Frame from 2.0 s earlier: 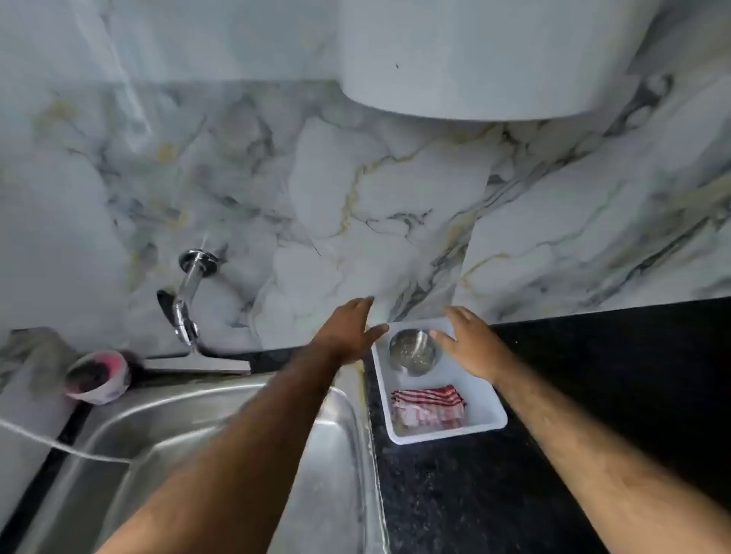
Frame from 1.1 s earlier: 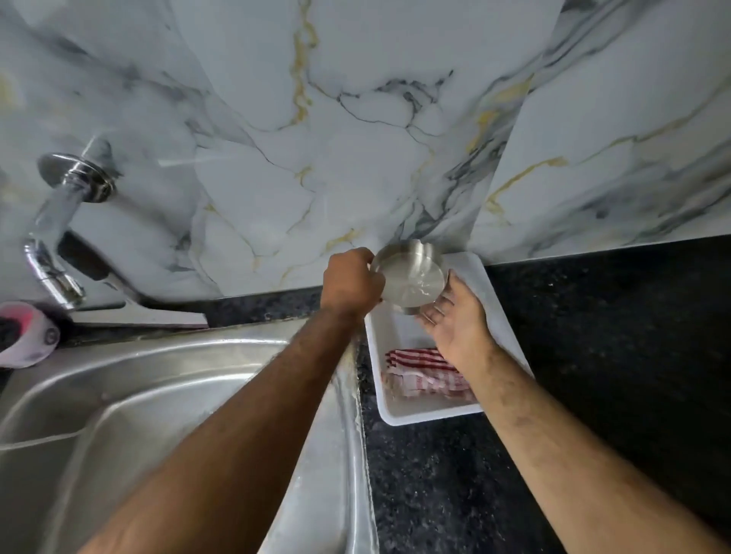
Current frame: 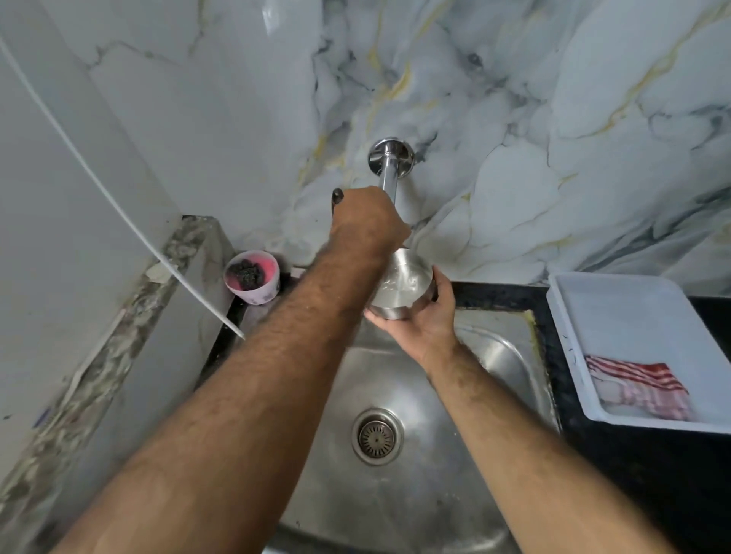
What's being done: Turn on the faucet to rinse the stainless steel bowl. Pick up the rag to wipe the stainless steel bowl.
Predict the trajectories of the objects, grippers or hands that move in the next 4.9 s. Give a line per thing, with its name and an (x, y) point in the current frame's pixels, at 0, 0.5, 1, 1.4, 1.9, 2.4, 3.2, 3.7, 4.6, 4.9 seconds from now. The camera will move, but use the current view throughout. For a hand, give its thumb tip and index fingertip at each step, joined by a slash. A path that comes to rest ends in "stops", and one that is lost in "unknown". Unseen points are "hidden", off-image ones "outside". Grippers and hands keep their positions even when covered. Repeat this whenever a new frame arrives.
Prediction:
stainless steel bowl: (402, 283) (384, 282) (388, 287) (392, 296) (388, 354) (559, 295) outside (620, 304) (500, 266) (522, 290)
red and white checked rag: (638, 387) (638, 387) (638, 387) (638, 387) (638, 387) (638, 387) (652, 353) (606, 303) (517, 296) (483, 294)
left hand: (398, 225)/(380, 221) (406, 232)/(375, 241) (408, 228)/(377, 233) (408, 224)/(376, 233) (408, 226)/(380, 234) (416, 266)/(424, 297) (670, 341)/(680, 335) (613, 313)/(596, 309) (471, 298)/(474, 284) (496, 284)/(506, 283)
right hand: (424, 265)/(394, 263) (403, 261)/(361, 263) (408, 266)/(367, 270) (404, 266)/(374, 272) (381, 390)/(369, 340) (593, 278)/(535, 278) outside (654, 283)/(618, 269) (511, 239)/(494, 215) (553, 268)/(502, 265)

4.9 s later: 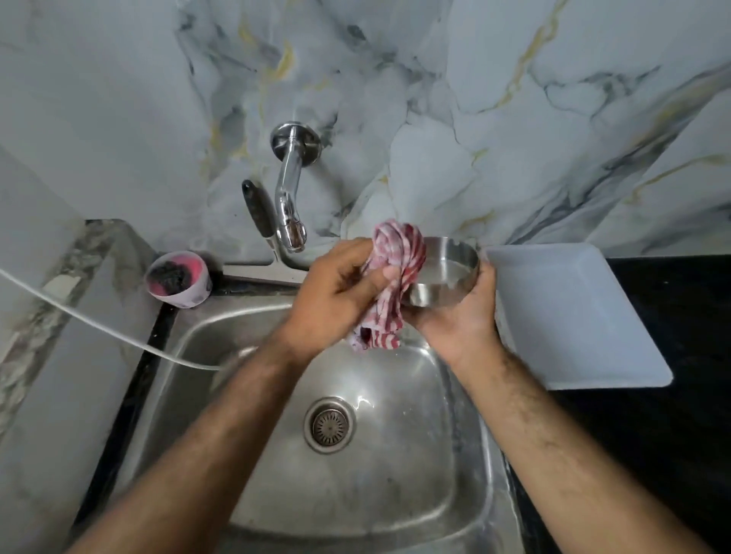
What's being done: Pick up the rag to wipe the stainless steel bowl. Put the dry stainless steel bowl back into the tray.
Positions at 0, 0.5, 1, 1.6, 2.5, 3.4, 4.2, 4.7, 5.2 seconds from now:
stainless steel bowl: (440, 272) (428, 291) (415, 308) (411, 316) (395, 291) (439, 310) (489, 289) (540, 281) (537, 281)
red and white checked rag: (389, 282) (401, 271) (395, 270) (384, 277) (366, 313) (414, 303) (436, 282) (427, 311) (450, 314)
left hand: (395, 272)/(407, 270) (399, 235)/(404, 240) (399, 228)/(409, 228) (383, 240)/(397, 243) (352, 273)/(361, 268) (409, 264)/(420, 272) (431, 255)/(432, 270) (433, 283)/(434, 280) (462, 307)/(459, 287)
right hand: (462, 249)/(420, 248) (439, 250)/(416, 282) (448, 250)/(422, 274) (412, 250)/(389, 269) (424, 266)/(387, 275) (424, 262)/(383, 268) (518, 257)/(479, 260) (567, 272)/(557, 274) (558, 281)/(562, 293)

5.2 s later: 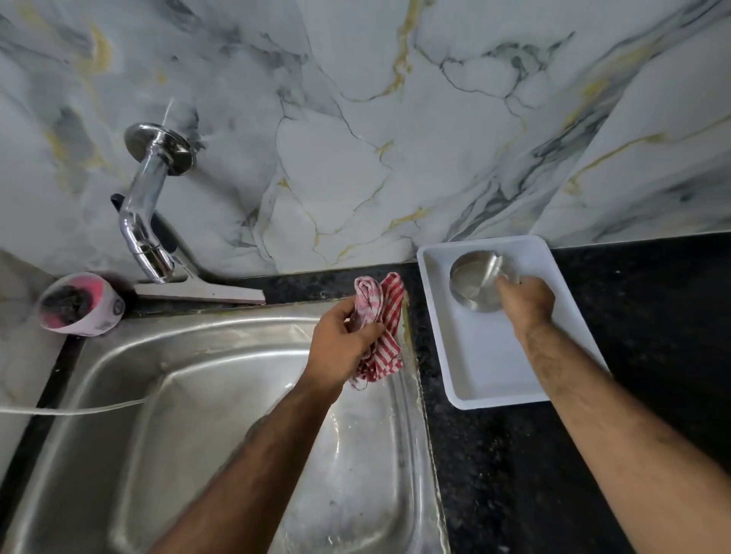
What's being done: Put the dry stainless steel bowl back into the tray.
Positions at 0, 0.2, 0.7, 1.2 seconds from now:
red and white checked rag: (378, 327) (415, 278) (524, 309) (512, 357)
left hand: (381, 323)/(378, 300) (403, 303)/(408, 274) (507, 310)/(506, 306) (497, 339)/(482, 333)
right hand: (499, 279)/(506, 291) (485, 247)/(475, 270) (552, 284)/(529, 270) (538, 339)/(539, 340)

